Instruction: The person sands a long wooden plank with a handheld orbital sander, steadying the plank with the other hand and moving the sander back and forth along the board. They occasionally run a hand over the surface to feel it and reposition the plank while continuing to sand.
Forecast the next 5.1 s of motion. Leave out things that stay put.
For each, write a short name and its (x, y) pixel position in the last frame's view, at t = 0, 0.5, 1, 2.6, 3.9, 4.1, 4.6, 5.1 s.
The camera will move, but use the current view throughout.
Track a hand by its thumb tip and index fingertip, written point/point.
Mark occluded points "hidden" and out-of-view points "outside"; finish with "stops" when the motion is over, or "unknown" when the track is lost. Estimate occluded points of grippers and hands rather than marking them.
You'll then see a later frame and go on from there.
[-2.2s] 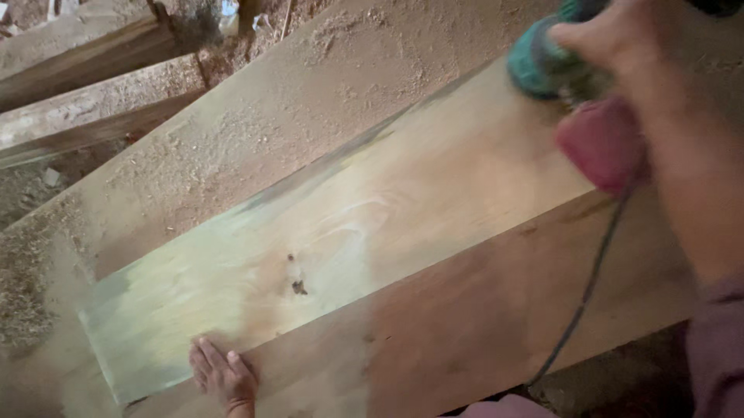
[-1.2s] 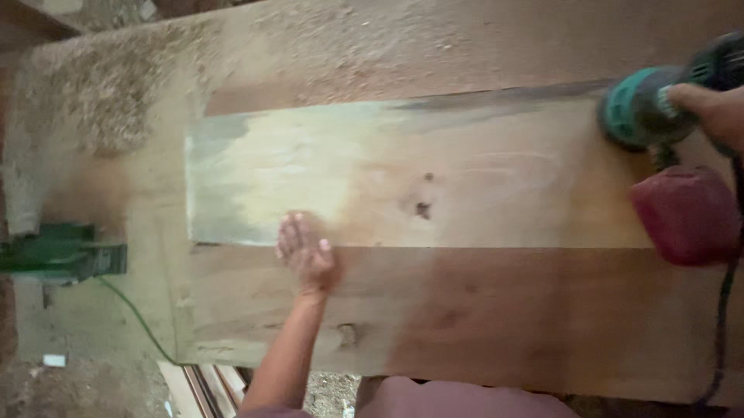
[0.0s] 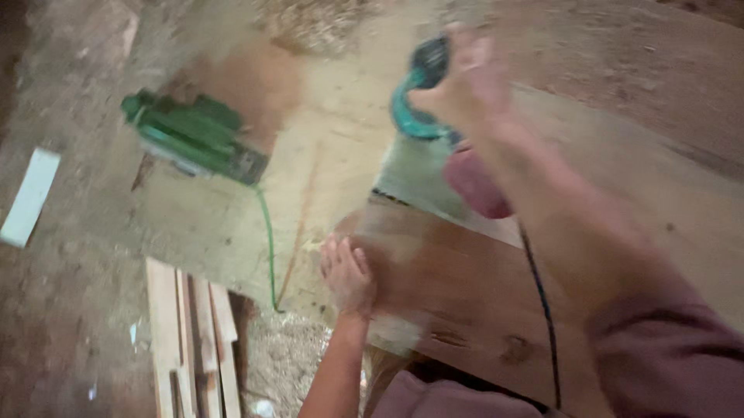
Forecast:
teal orbital sander with red dust bag: (430, 110) (572, 142) outside outside (731, 240) (686, 226) outside (671, 223)
black sander power cord: (546, 313) (588, 352) (700, 392) outside outside (666, 406) (688, 417) (559, 366)
left hand: (356, 248)/(343, 237) (334, 241)/(324, 227) (443, 220)/(430, 190) (577, 253)/(587, 218) (672, 390)/(645, 347) (690, 411)/(677, 382) outside (453, 392)/(445, 392)
right hand: (417, 97)/(452, 26) (548, 141)/(618, 87) outside outside (739, 227)/outside (688, 212)/outside outside (684, 220)/outside

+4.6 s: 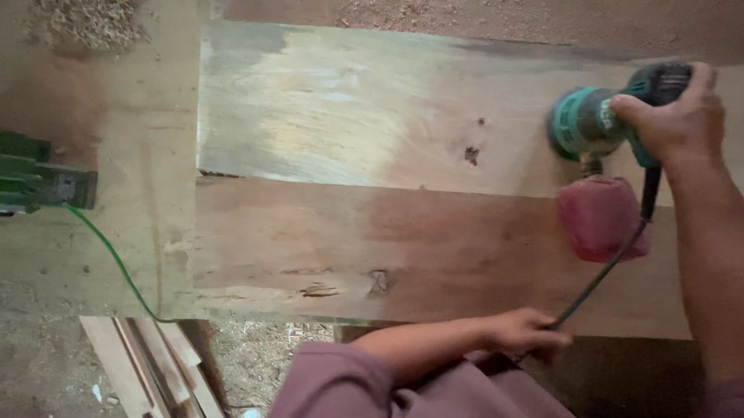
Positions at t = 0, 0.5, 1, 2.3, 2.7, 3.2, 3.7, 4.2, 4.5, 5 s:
teal orbital sander with red dust bag: (607, 123) (515, 115) (337, 100) (510, 123) (683, 142) outside outside (638, 151) (524, 133) (327, 138)
black sander power cord: (587, 293) (459, 285) (357, 268) (419, 290) (493, 293) (552, 299) (542, 310) (457, 292) (406, 284) (337, 291)
left hand: (566, 339)/(561, 349) (367, 344)/(363, 346) (281, 341)/(279, 345) (317, 339)/(320, 338) (391, 334)/(392, 336) (394, 337)/(386, 332) (332, 348)/(327, 345) (266, 360)/(264, 367) (252, 371)/(256, 382) (268, 390)/(258, 384)
right hand: (618, 109)/(691, 73) (522, 108)/(579, 63) (327, 96)/(349, 27) (494, 124)/(556, 70) (672, 133)/outside outside outside (645, 143)/(719, 111) (531, 128)/(589, 89) (314, 143)/(335, 71)

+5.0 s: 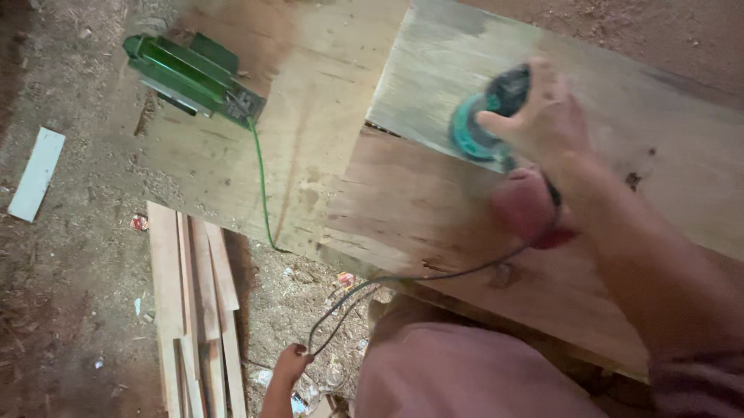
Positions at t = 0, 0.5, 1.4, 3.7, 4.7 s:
teal orbital sander with red dust bag: (498, 122) (406, 118) (663, 203) outside (615, 220)
black sander power cord: (407, 278) (440, 244) (602, 319) outside (631, 333)
left hand: (321, 348)/(310, 340) (414, 61)/(408, 35) outside/(734, 161) outside (699, 170)/(675, 170)
right hand: (484, 123)/(533, 61) (381, 109)/(384, 48) (652, 175)/(720, 157) outside (607, 196)/(637, 174)

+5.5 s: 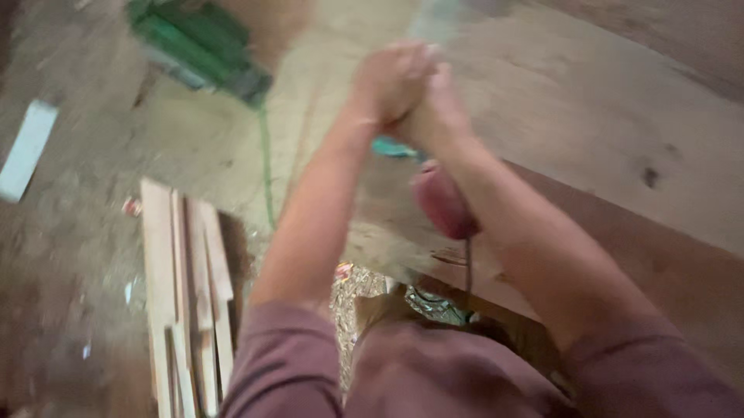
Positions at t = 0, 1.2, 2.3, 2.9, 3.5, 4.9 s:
teal orbital sander with red dust bag: (409, 134) outside hidden outside outside outside
black sander power cord: (468, 267) outside hidden outside hidden outside
left hand: (431, 67)/(430, 58) (701, 188)/(721, 153) (570, 195)/(577, 160) stops
right hand: (378, 117)/(390, 73) outside unknown

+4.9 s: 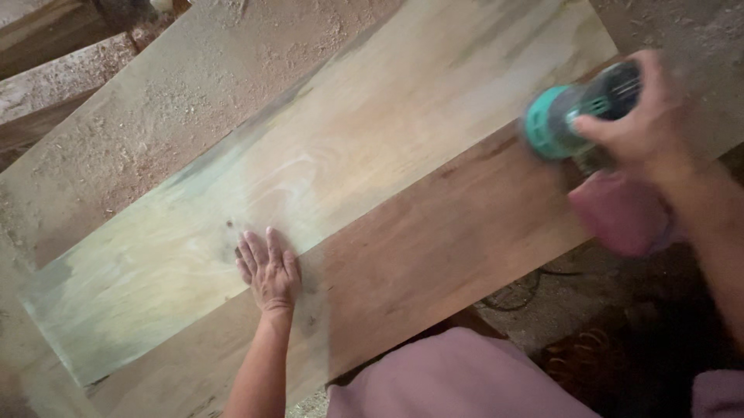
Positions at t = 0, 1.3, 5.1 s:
teal orbital sander with red dust bag: (578, 122) (589, 37) hidden
black sander power cord: (680, 235) (659, 176) hidden
left hand: (289, 252)/(268, 229) (284, 238)/(257, 214) (293, 218)/(258, 198)
right hand: (580, 127)/(632, 62) (598, 17)/outside unknown

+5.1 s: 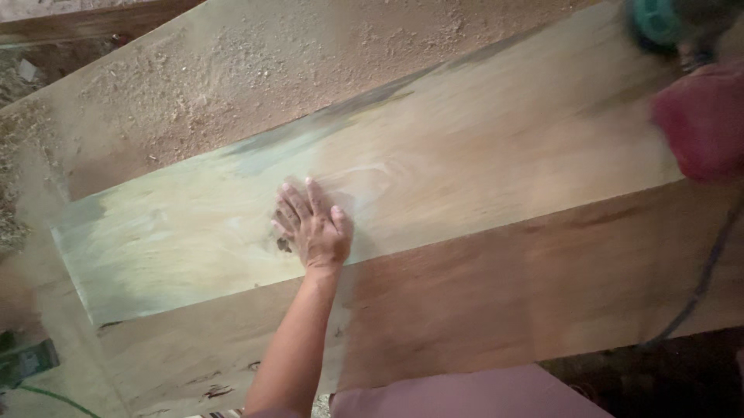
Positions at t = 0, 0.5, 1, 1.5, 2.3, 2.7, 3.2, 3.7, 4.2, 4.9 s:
teal orbital sander with red dust bag: hidden (516, 55) (627, 26) (489, 58) (453, 77) (481, 74) (350, 113) (492, 68) (388, 115) (429, 126)
black sander power cord: hidden (650, 318) (701, 253) (623, 287) (556, 273) (568, 269) (480, 296) (571, 260) (498, 302) (516, 303)
left hand: (337, 209)/(307, 178) (347, 203)/(316, 172) (349, 204)/(319, 174) (360, 196)/(327, 168) (217, 264)/(182, 248) (221, 263)/(183, 248) (219, 260)/(181, 246) (222, 262)/(186, 247) (222, 259)/(183, 245) (224, 255)/(187, 241)

